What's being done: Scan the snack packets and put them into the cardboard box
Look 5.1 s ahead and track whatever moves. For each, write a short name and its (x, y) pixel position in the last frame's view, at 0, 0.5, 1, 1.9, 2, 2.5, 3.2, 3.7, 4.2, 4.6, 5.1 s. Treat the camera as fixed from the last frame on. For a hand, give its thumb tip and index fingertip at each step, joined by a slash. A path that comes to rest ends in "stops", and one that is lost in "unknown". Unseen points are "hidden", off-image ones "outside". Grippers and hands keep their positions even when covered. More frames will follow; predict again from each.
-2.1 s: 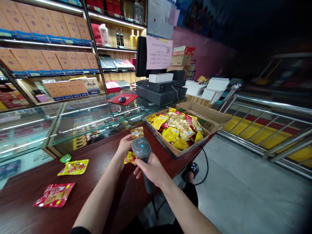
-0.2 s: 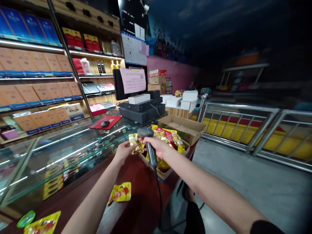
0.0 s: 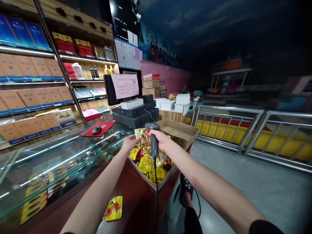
gray barcode scanner: (154, 137) (152, 144) (130, 190) (126, 202) (124, 210) (117, 227) (118, 230) (117, 229) (124, 190) (137, 156) (159, 132)
gold snack packet: (141, 136) (135, 157) (135, 157) (135, 157) (135, 157) (135, 157) (135, 157) (135, 157) (135, 157) hidden hidden
yellow snack packet: (113, 209) (113, 209) (113, 209) (109, 179) (109, 176) (111, 171) (111, 171) (111, 172) (111, 174) (126, 153) (137, 148)
left hand: (144, 139)/(140, 137) (130, 146)/(127, 142) (105, 199)/(106, 188) (103, 185)/(108, 183) (104, 182)/(107, 179) (106, 175)/(107, 173) (105, 176)/(109, 174) (106, 176)/(109, 174) (107, 177)/(111, 175) (124, 151)/(124, 150) (144, 131)/(140, 131)
right hand: (148, 135)/(147, 134) (147, 142)/(146, 139) (122, 191)/(119, 183) (115, 205)/(116, 196) (112, 214)/(113, 208) outside outside (105, 233)/outside (115, 195)/(113, 187) (130, 154)/(129, 152) (152, 130)/(152, 129)

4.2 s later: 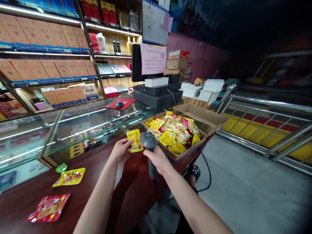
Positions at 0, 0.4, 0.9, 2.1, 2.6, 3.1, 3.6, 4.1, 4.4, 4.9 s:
gray barcode scanner: (151, 151) (165, 127) (187, 111) (127, 157) (153, 153) (149, 151) (154, 166) (150, 171) stops
yellow snack packet: (135, 141) (149, 127) (159, 124) hidden hidden hidden hidden hidden hidden hidden
yellow snack packet: (70, 177) (70, 177) hidden (98, 166) (137, 152) (135, 152) (138, 144) (139, 141) stops
red snack packet: (49, 208) hidden hidden (84, 194) (130, 168) (130, 166) stops
small green jelly cup: (61, 168) (61, 168) hidden (88, 157) (130, 139) stops
left hand: (134, 140)/(136, 141) (150, 122)/(149, 123) (169, 109)/(164, 109) (101, 161)/(99, 157) (135, 146)/(137, 143) (135, 156)/(134, 147) (139, 142)/(140, 147) (139, 140)/(139, 140) stops
right hand: (143, 153)/(141, 147) (158, 125)/(157, 123) (181, 108)/(180, 106) (121, 156)/(119, 154) (147, 151)/(146, 148) (144, 149)/(142, 147) (146, 165)/(147, 164) (142, 170)/(144, 173) (144, 170)/(146, 177) (143, 172)/(146, 176)

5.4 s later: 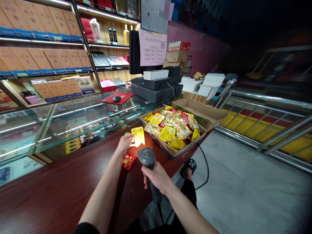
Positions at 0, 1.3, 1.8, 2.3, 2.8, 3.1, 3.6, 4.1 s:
gray barcode scanner: (150, 169) (185, 112) (150, 154) (151, 153) (155, 162) (152, 160) stops
yellow snack packet: (138, 136) (159, 117) stops
red snack packet: (128, 162) (128, 162) (126, 160) (131, 144) (139, 132) (138, 127) stops
left hand: (138, 135)/(138, 135) (154, 114)/(151, 113) (125, 164)/(128, 151) (128, 146)/(130, 145) (139, 133)/(140, 132) (138, 129)/(140, 128) stops
right hand: (141, 169)/(144, 172) (175, 112)/(174, 111) (145, 154)/(146, 151) (143, 149)/(145, 151) (146, 159)/(149, 159) (144, 159)/(146, 160) (144, 160)/(146, 162) (145, 159)/(145, 159)

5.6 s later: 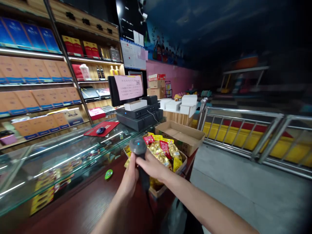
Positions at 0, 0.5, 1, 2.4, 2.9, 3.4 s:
gray barcode scanner: (141, 160) outside outside outside outside outside
shallow cardboard box: (158, 161) (158, 161) (157, 158) outside (105, 227) outside
pile of red, yellow and gold snack packets: (160, 153) (160, 153) (155, 155) (70, 233) (103, 218) (68, 216)

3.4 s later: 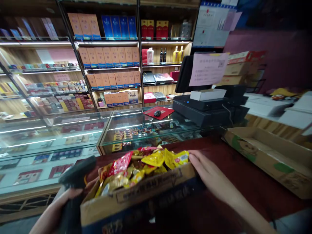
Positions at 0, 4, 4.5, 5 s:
gray barcode scanner: (76, 185) (83, 177) (148, 146) (134, 126)
shallow cardboard box: (141, 194) (222, 162) stops
left hand: (85, 184)/(94, 172) (94, 177)/(93, 176) (127, 165)/(133, 152) (121, 135)/(123, 132)
right hand: (191, 156)/(186, 154) (196, 191)/(194, 185) (140, 141)/(139, 140) (135, 133)/(133, 130)

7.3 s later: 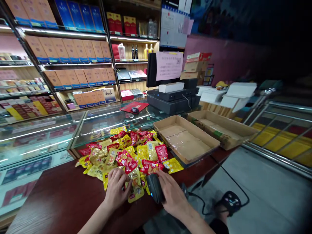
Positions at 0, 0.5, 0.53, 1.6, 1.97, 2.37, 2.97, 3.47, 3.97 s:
gray barcode scanner: (158, 189) (157, 185) (156, 184) (155, 158) (149, 180) (154, 174) (158, 147) (147, 157) (147, 154)
small red snack packet: (131, 166) (127, 167) (127, 167) (128, 152) (119, 148) (132, 134) (143, 149) (136, 148) (137, 148)
left hand: (129, 180)/(129, 180) (126, 174)/(124, 171) (126, 173)/(123, 170) (132, 154)/(132, 152) (122, 148)/(123, 144) (131, 134)/(132, 134) (138, 142)/(145, 142) (135, 145)/(141, 145) (136, 144)/(144, 143)
right hand: (163, 195)/(155, 175) (160, 192)/(153, 173) (158, 190)/(152, 172) (146, 160)/(146, 155) (148, 193)/(137, 181) (152, 182)/(143, 173) (152, 150)/(153, 141) (138, 122)/(132, 115) (149, 146)/(150, 132)

